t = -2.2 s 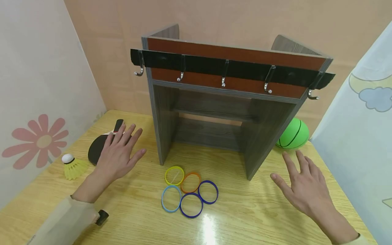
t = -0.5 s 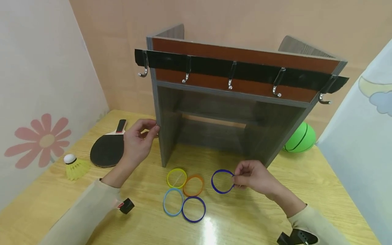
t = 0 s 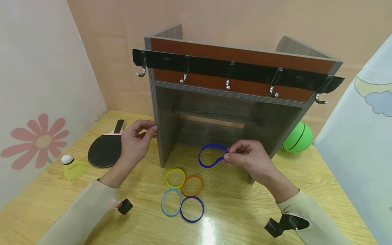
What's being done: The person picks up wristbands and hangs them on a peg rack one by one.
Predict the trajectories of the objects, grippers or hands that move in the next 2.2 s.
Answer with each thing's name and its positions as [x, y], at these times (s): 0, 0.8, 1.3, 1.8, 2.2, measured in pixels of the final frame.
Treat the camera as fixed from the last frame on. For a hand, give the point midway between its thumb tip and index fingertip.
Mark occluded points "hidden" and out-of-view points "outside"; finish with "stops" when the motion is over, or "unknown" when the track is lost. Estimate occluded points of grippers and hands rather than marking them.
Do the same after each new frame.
dark blue wristband: [213, 156] [188, 122] [165, 105] [152, 84] [152, 82]
right hand: [231, 158] [209, 128] [185, 111] [171, 97] [165, 95]

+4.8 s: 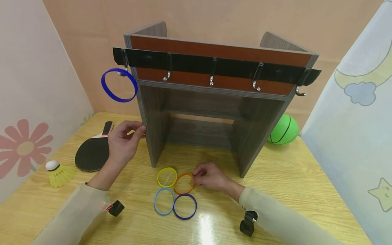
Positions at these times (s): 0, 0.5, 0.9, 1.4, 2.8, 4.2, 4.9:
orange wristband: [184, 184] [184, 184] [185, 184] [186, 183] [195, 147] [175, 90] [173, 95]
right hand: [194, 181] [192, 179] [194, 180] [198, 180] [213, 156] [195, 106] [188, 110]

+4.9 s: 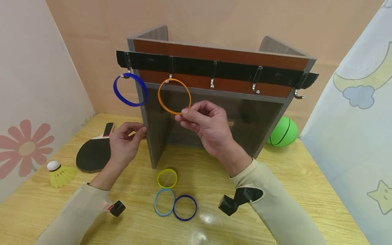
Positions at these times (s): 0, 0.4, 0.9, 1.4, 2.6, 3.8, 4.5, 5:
dark blue wristband: [185, 208] [185, 208] [185, 208] [185, 208] [185, 207] [191, 208] [197, 203] [202, 181]
right hand: [189, 112] [195, 119] [201, 151] [204, 190] [195, 207] [200, 206] [210, 204] [218, 188]

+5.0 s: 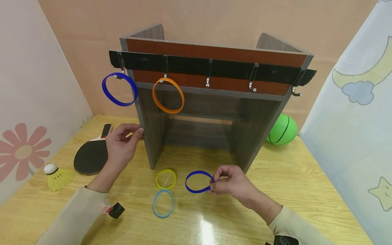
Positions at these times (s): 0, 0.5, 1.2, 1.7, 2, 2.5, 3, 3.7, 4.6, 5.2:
dark blue wristband: [200, 182] [204, 159] [211, 125] [214, 101] [214, 98] [210, 101] [205, 100] stops
right hand: [216, 188] [222, 171] [229, 141] [228, 122] [226, 118] [218, 119] [216, 121] [214, 159] [190, 208] [177, 203]

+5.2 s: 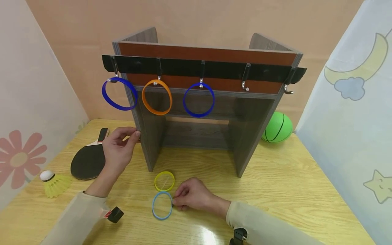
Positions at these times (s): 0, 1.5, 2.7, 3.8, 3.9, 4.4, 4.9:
light blue wristband: [162, 206] [166, 207] [200, 204] [221, 153] [223, 149] [244, 113] [248, 99]
right hand: [175, 204] [176, 205] [213, 205] [243, 161] [245, 155] [262, 129] [263, 116]

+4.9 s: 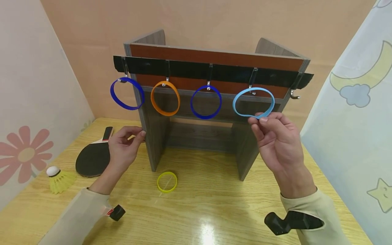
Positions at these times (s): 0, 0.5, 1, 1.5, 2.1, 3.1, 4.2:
right hand: [269, 119] [262, 118] [254, 120] [236, 135] [187, 166] [175, 181] [181, 185]

